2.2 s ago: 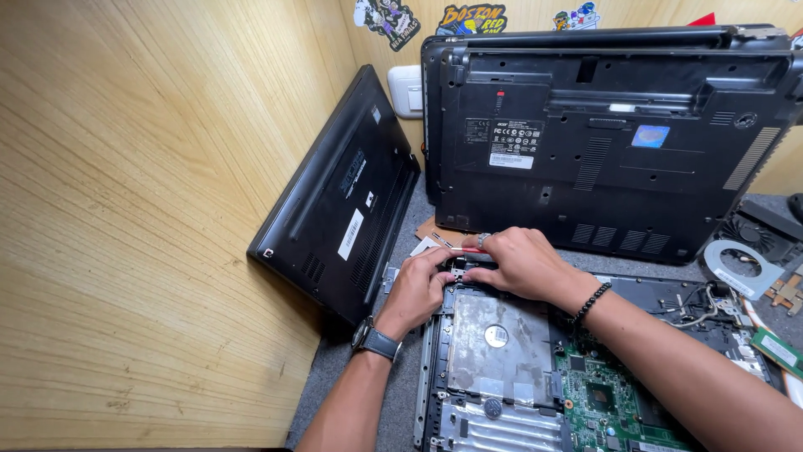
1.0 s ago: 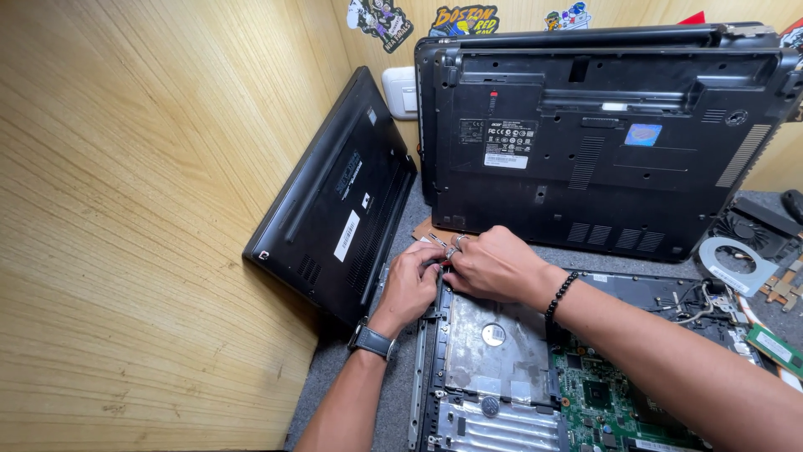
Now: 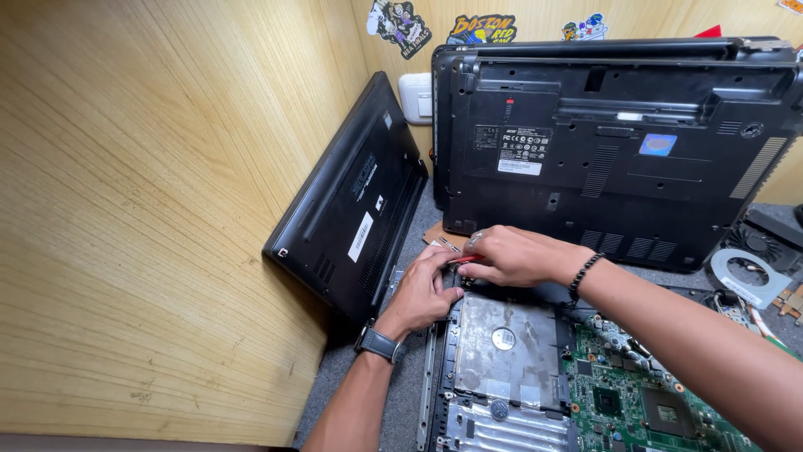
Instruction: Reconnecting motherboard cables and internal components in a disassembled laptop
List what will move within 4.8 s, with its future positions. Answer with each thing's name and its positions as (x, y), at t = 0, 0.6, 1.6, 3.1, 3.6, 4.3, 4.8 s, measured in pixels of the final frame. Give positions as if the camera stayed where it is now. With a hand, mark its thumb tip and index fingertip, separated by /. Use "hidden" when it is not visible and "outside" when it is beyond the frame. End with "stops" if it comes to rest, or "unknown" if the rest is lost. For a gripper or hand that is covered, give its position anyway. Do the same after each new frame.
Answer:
red-handled screwdriver: (467, 259) (482, 252) (474, 259) (479, 263) (481, 262) (482, 261) (496, 276)
long silver metal hinge bracket: (427, 383) (427, 383) (432, 375) (463, 314) (465, 292) stops
left hand: (459, 294)/(462, 257) (464, 289)/(465, 254) (446, 315)/(439, 310) (456, 336)/(454, 293) (459, 328)/(451, 285) (460, 317)/(457, 281) (462, 312)/(457, 282)
right hand: (461, 268)/(481, 268) (462, 294)/(467, 271) (465, 297)/(497, 280) (475, 287)/(467, 263) (487, 272)/(474, 267) (486, 282)/(473, 262) (506, 295)/(507, 299)

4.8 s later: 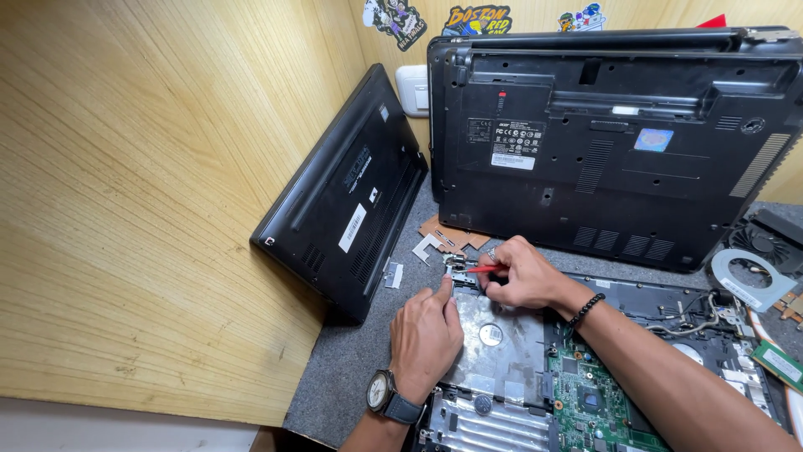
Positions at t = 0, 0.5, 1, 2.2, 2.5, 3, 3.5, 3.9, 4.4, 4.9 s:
red-handled screwdriver: (484, 269) (479, 264) (481, 261) (471, 273) (465, 279) (469, 265) (470, 259) (471, 266) (474, 262) (469, 251)
long silver metal hinge bracket: (453, 280) (453, 281) (439, 331) stops
left hand: (448, 303)/(447, 273) (444, 302)/(447, 275) (432, 273)/(439, 247) (449, 282)/(454, 263) (447, 280)/(454, 271) (452, 276)/(456, 261) (458, 273)/(466, 256) (453, 282)/(461, 257) (459, 268)/(460, 253) (452, 274)/(458, 254)
right hand: (493, 287)/(495, 291) (472, 279)/(480, 280) (478, 267)/(467, 267) (484, 278)/(467, 277) (476, 286)/(493, 289) (471, 274)/(461, 254) (469, 281)/(461, 262) (473, 283)/(467, 261) (473, 279)/(460, 259) (478, 249)/(489, 265)

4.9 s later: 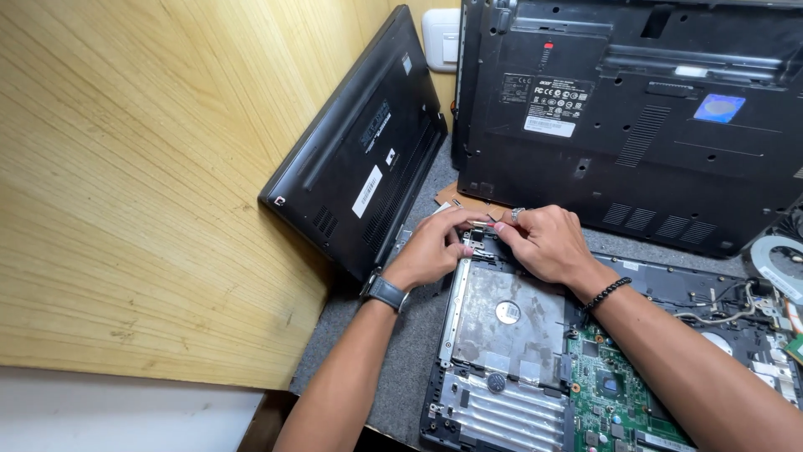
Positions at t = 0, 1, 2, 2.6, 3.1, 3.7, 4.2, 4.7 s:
red-handled screwdriver: (492, 225) (502, 239) (503, 215) (506, 221) (495, 233) (493, 243) (495, 238) (491, 237)
left hand: (471, 249)/(479, 227) (482, 263)/(489, 227) (460, 237)/(493, 225) (482, 265)/(495, 221) (480, 262)/(485, 218) (473, 239)/(485, 224) (476, 248)/(481, 237) (478, 252)/(473, 240)
right hand: (502, 224)/(512, 242) (504, 246)/(492, 245) (509, 219)/(517, 236) (497, 254)/(500, 226) (495, 261)/(496, 241) (497, 271)/(491, 238) (495, 266)/(488, 235) (493, 271)/(484, 233)

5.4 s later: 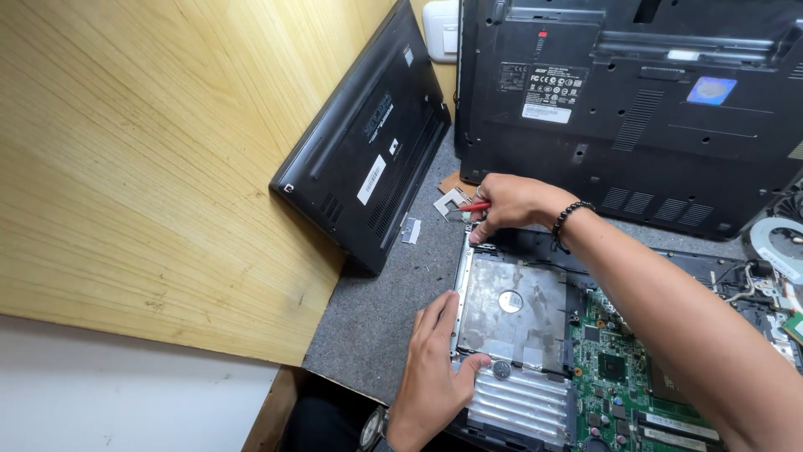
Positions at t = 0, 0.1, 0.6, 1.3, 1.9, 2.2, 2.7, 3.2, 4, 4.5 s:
red-handled screwdriver: (474, 207) (471, 210) (463, 217) (467, 213) (462, 218) (493, 214) (494, 215) (486, 229) (481, 225) (477, 222)
left hand: (486, 354)/(454, 294) (485, 355)/(454, 294) (479, 359)/(464, 307) (481, 359)/(467, 307) (481, 360)/(467, 306) (489, 364)/(449, 307) (478, 352)/(451, 305) (463, 355)/(450, 302) (460, 351)/(449, 313) (482, 391)/(472, 341)
right hand: (472, 246)/(484, 228) (473, 247)/(487, 226) (472, 251)/(481, 227) (466, 250)/(483, 223) (483, 249)/(485, 226) (482, 252)/(508, 236) (482, 246)/(480, 215) (487, 241)/(479, 217) (488, 242)/(484, 211) (476, 243)/(515, 239)

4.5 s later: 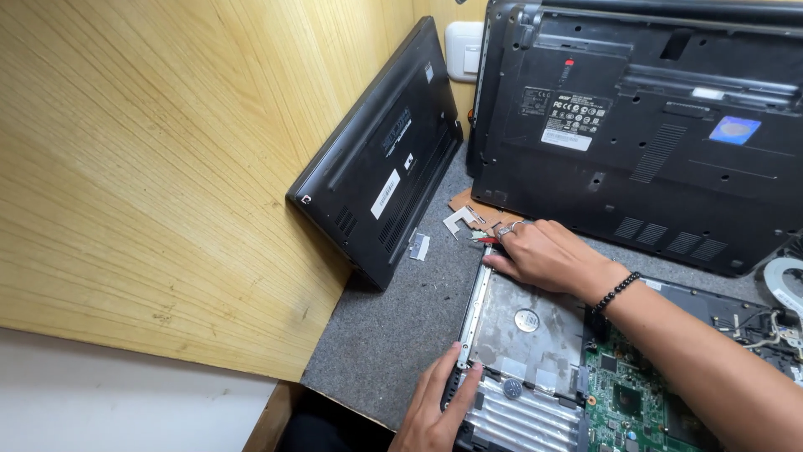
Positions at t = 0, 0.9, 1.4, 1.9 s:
left hand: (491, 419)/(481, 365) outside/(483, 378) (477, 428)/(477, 410) (481, 419)/(475, 419)
right hand: (485, 261)/(525, 259) (491, 262)/(512, 247) (473, 266)/(507, 249) (482, 260)/(502, 244)

